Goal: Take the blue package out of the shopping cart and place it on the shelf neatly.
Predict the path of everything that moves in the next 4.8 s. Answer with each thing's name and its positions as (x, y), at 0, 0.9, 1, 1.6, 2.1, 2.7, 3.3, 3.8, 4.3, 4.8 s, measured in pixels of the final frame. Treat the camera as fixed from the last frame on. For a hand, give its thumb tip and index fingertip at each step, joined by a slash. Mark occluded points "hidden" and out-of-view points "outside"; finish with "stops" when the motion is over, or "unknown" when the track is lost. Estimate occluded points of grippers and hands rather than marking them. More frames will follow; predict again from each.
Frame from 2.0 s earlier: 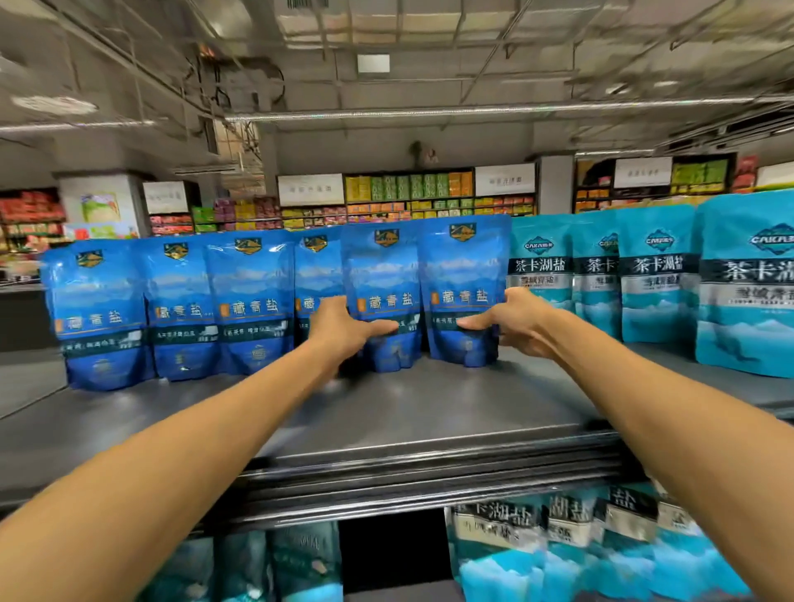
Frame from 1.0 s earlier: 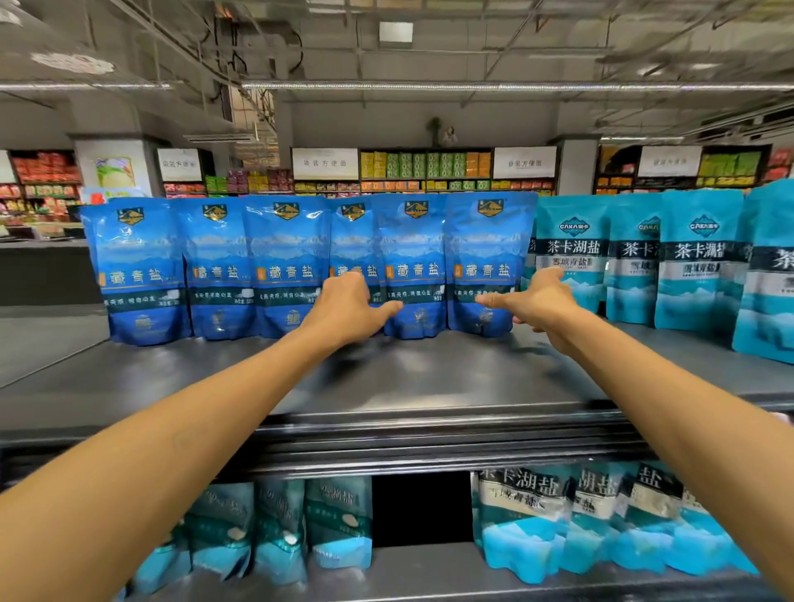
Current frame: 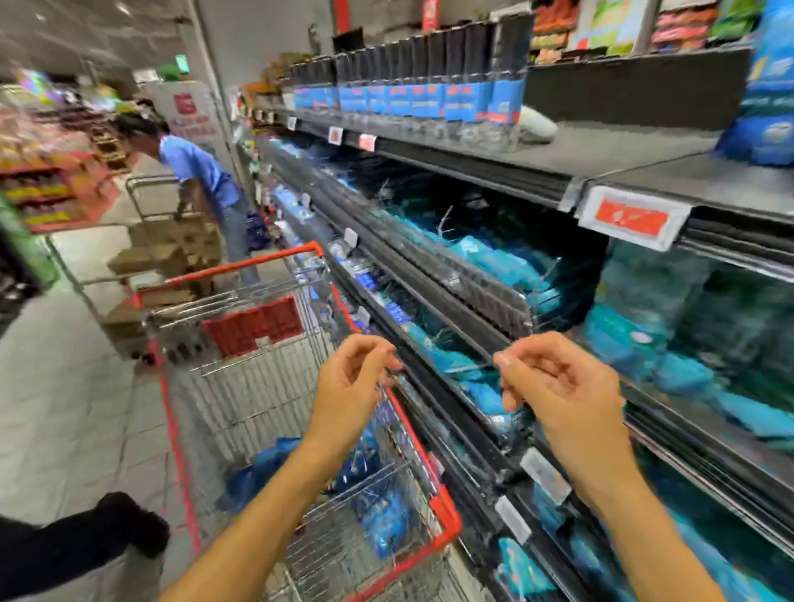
blue salt pouch: hidden (367, 515) (367, 515) (367, 515) (372, 520) (337, 535) (328, 553) (305, 536) (287, 474) (248, 383)
blue salt pouch: hidden hidden hidden hidden (388, 506) (371, 513) (363, 521) (358, 523) (332, 455) (328, 374)
left hand: (385, 350)/(392, 357) (265, 459)/(266, 465) (280, 464)/(283, 467) (352, 499)/(355, 498) (369, 498)/(352, 510) (330, 524)/(316, 521) (317, 562)/(320, 524) (309, 540)/(303, 541) (293, 477)/(294, 480) (257, 389)/(256, 392)
right hand: (497, 362)/(505, 367) (325, 450)/(327, 459) (337, 458)/(338, 466) (365, 478)/(372, 473) (372, 483)/(374, 480) (354, 515)/(362, 508) (351, 501)/(368, 501) (356, 510)/(369, 507) (348, 476)/(344, 469) (324, 392)/(327, 382)

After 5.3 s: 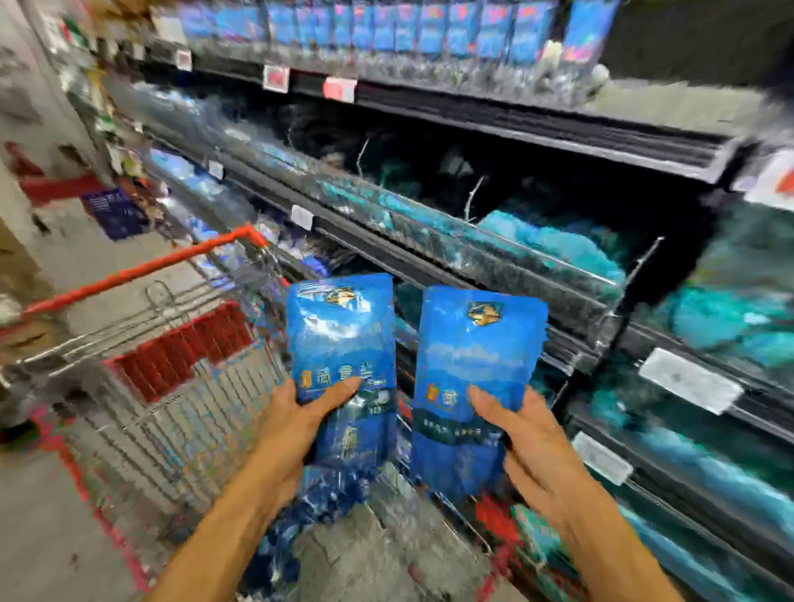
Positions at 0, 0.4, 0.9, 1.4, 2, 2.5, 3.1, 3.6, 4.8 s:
blue salt pouch: (344, 370) (733, 292) outside outside outside outside stops
blue salt pouch: (473, 390) outside outside outside outside outside stops
left hand: (357, 392)/(349, 370) (723, 333)/(682, 294) outside outside outside outside (601, 141)/(594, 131) (232, 466)/(238, 466) (320, 484)/(299, 496)
right hand: (469, 398)/(463, 369) outside outside outside outside outside (767, 184)/(772, 193) (339, 408)/(341, 413) (335, 479)/(358, 464)

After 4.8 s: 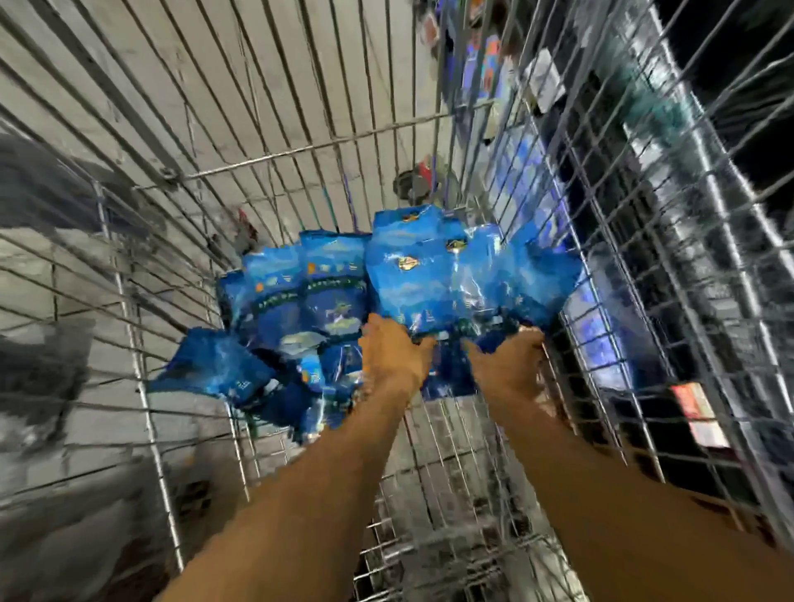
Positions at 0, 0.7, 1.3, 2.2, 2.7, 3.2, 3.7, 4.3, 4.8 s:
blue salt pouch: (409, 304) (386, 344) hidden hidden hidden hidden hidden hidden hidden
blue salt pouch: (479, 285) (486, 327) hidden hidden hidden hidden hidden hidden hidden
left hand: (434, 335)/(389, 330) (412, 352)/(395, 345) unknown
right hand: (464, 342)/(520, 338) (468, 356)/(474, 353) unknown

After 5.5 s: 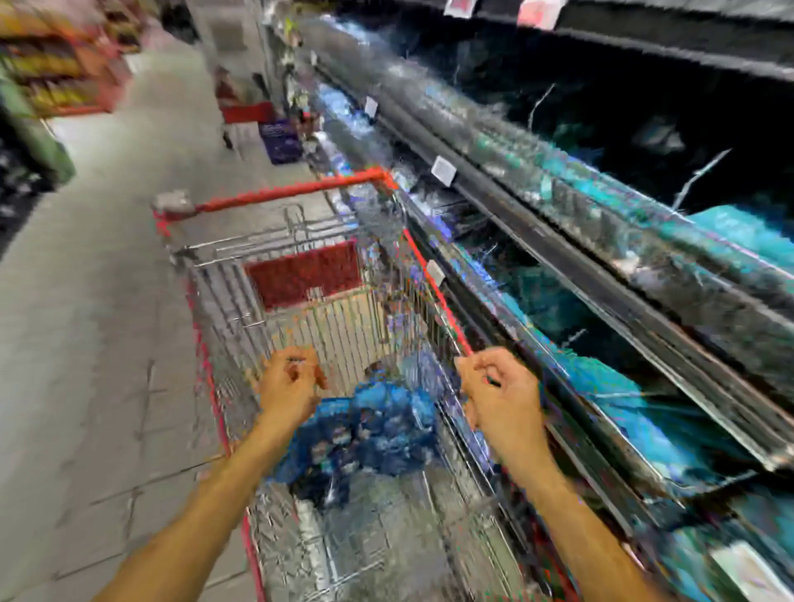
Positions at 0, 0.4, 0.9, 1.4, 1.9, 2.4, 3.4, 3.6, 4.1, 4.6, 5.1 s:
blue salt pouch: hidden (307, 421) (307, 421) (307, 427) (311, 418) (365, 340) hidden hidden hidden hidden hidden
blue salt pouch: hidden (362, 399) (362, 399) (363, 401) (374, 397) (425, 342) hidden hidden hidden hidden hidden
left hand: (309, 359)/(317, 367) (326, 414)/(326, 422) (320, 423)/(304, 427) (321, 423)/(311, 432) (324, 415)/(317, 429) (373, 344)/(370, 343) unknown
right hand: (459, 364)/(467, 380) (379, 414)/(377, 421) (376, 419)/(382, 424) (356, 415)/(368, 418) (372, 419)/(384, 411) (431, 356)/(437, 352) unknown

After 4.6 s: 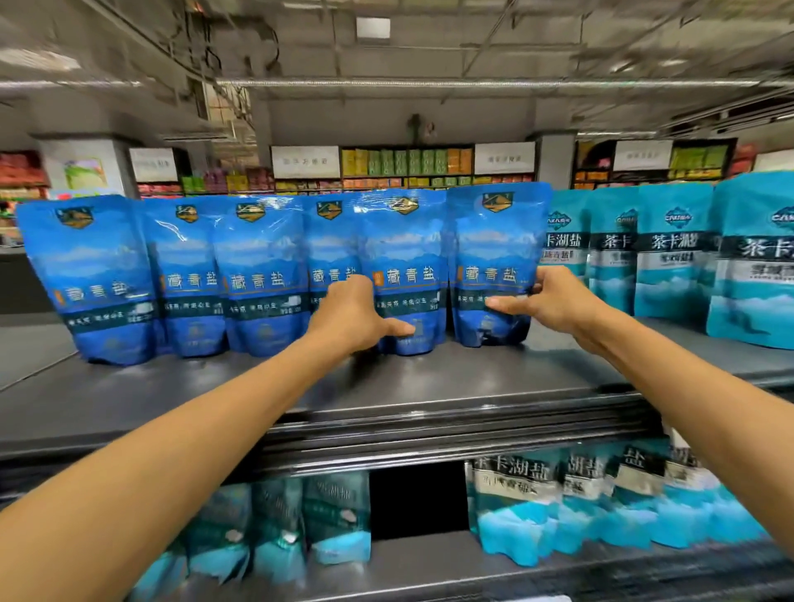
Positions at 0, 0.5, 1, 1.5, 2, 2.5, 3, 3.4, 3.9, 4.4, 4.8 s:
blue salt pouch: (495, 264) (476, 262) (481, 260) (481, 260) hidden hidden hidden hidden hidden hidden hidden
left hand: (413, 324)/(363, 310) (408, 323)/(355, 317) (379, 310)/(328, 329) (275, 290)/(262, 325) outside unknown
right hand: (486, 301)/(489, 294) (468, 298)/(496, 305) (472, 290)/(540, 273) (404, 299)/(421, 292) outside unknown

